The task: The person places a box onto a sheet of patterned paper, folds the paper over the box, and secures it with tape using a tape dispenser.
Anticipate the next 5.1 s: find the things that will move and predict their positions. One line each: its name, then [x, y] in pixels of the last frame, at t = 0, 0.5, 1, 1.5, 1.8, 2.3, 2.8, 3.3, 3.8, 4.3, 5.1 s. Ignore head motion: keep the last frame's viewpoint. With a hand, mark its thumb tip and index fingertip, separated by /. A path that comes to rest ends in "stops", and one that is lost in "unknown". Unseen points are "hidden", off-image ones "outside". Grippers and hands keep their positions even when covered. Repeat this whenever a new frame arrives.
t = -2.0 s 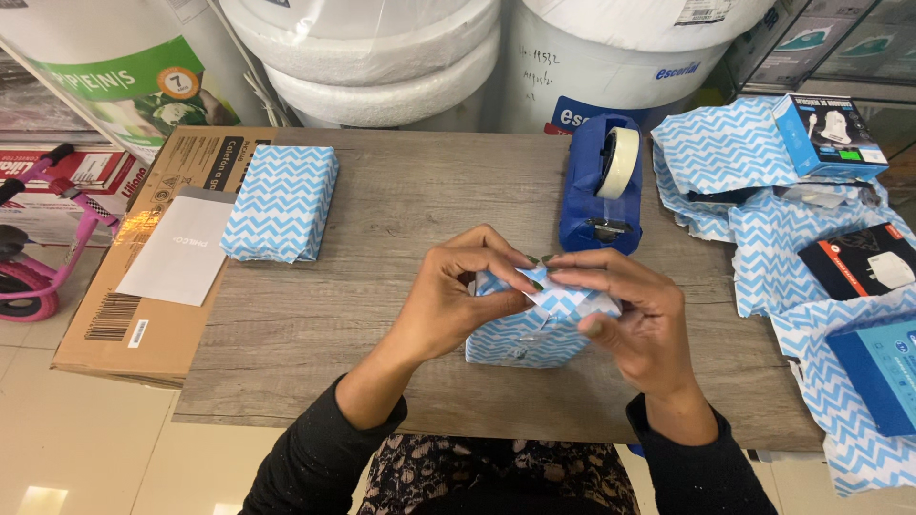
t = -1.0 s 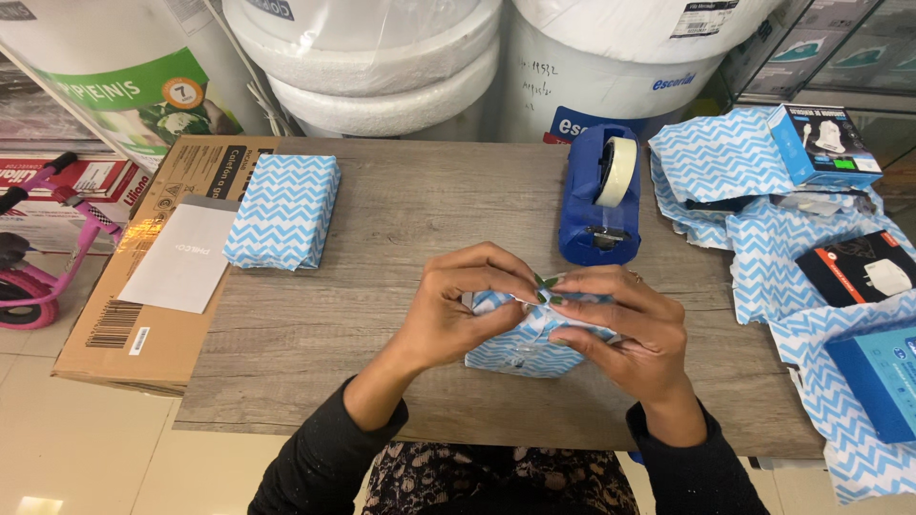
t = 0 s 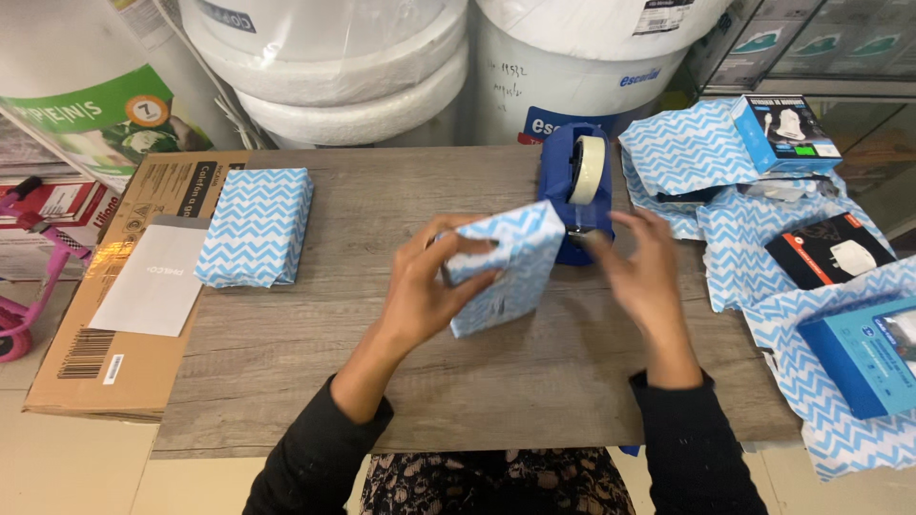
box wrapped in blue chevron paper: [504, 267] [503, 271] [504, 276] [506, 280] [505, 278] [510, 288] [512, 297] stops
blue tape dispenser: [575, 192] [573, 226] [566, 237] [571, 243] [571, 239] [570, 241] [557, 225] stops
left hand: [496, 276]/[487, 252] [493, 278]/[489, 255] [498, 283]/[494, 262] [497, 283]/[493, 262] [497, 281]/[495, 260] [501, 293]/[496, 273] [504, 312]/[494, 298] [505, 320]/[495, 306] stops
right hand: [596, 243]/[613, 223] [576, 289]/[587, 272] [596, 275]/[588, 284] [598, 321]/[589, 326] [582, 304]/[582, 322] [584, 302]/[586, 320] [558, 267]/[564, 270] [523, 237]/[520, 203] [499, 248]/[501, 246] [508, 249]/[523, 258] [518, 255]/[525, 255]

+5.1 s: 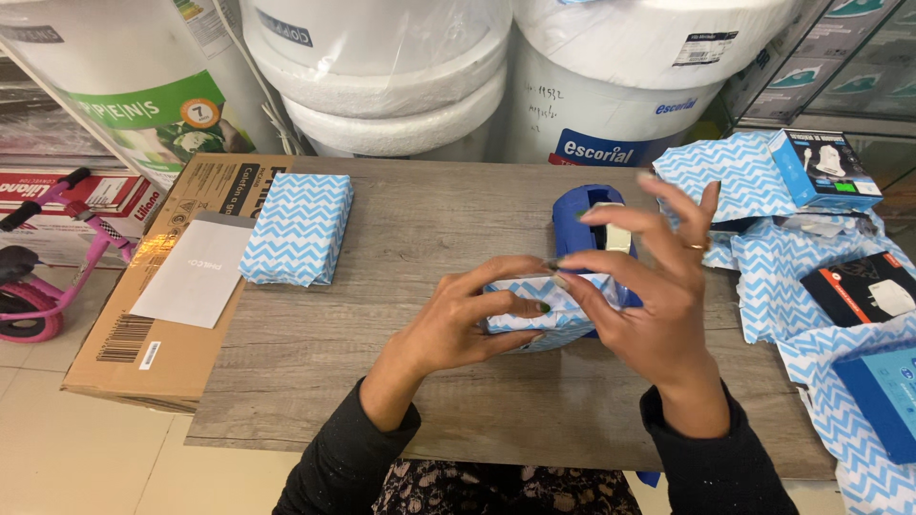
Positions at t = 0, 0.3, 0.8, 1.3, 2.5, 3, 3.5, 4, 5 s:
box wrapped in blue chevron paper: [545, 309] [546, 308] [545, 311] [548, 308] [536, 310] [552, 292] stops
left hand: [540, 328]/[532, 316] [539, 330]/[535, 318] [539, 330]/[535, 319] [539, 330]/[532, 318] [541, 334]/[533, 322] [546, 315]/[533, 303] [547, 318]/[519, 301] [541, 288]/[512, 293] [546, 296]/[525, 276]
right hand: [559, 268]/[566, 268] [548, 270]/[552, 261] [563, 257]/[549, 262] [553, 264]/[578, 246] [564, 265]/[556, 272] [586, 298]/[592, 310] [571, 283]/[566, 303] [567, 290]/[631, 266] [569, 278]/[604, 261]

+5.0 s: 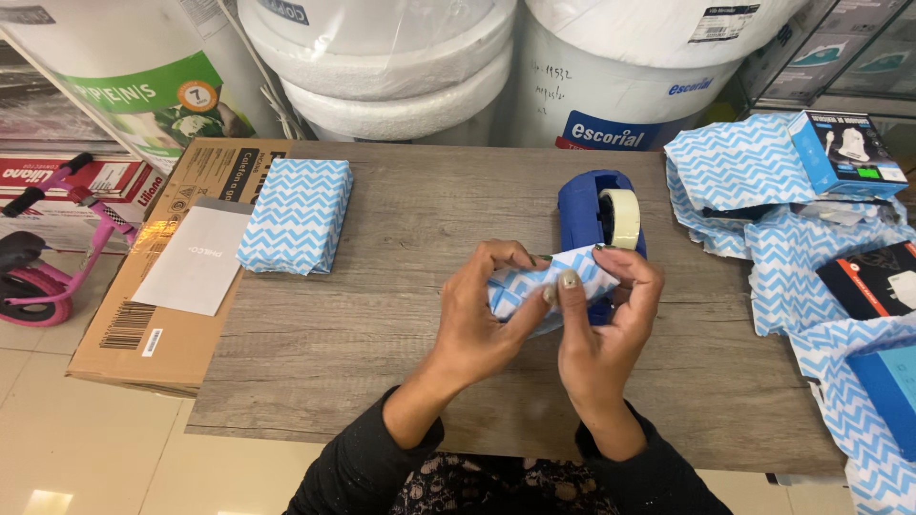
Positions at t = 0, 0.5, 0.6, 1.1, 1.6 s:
box wrapped in blue chevron paper: [551, 286] [534, 283] [518, 268] [499, 266] [416, 240]
left hand: [547, 290]/[525, 269] [514, 322]/[484, 241] [504, 303]/[478, 256] [509, 337]/[482, 270] [354, 276]/[283, 216]
right hand: [572, 271]/[609, 254] [609, 271]/[616, 241] [617, 281]/[630, 237] [520, 267]/[574, 224] [423, 238]/[472, 194]

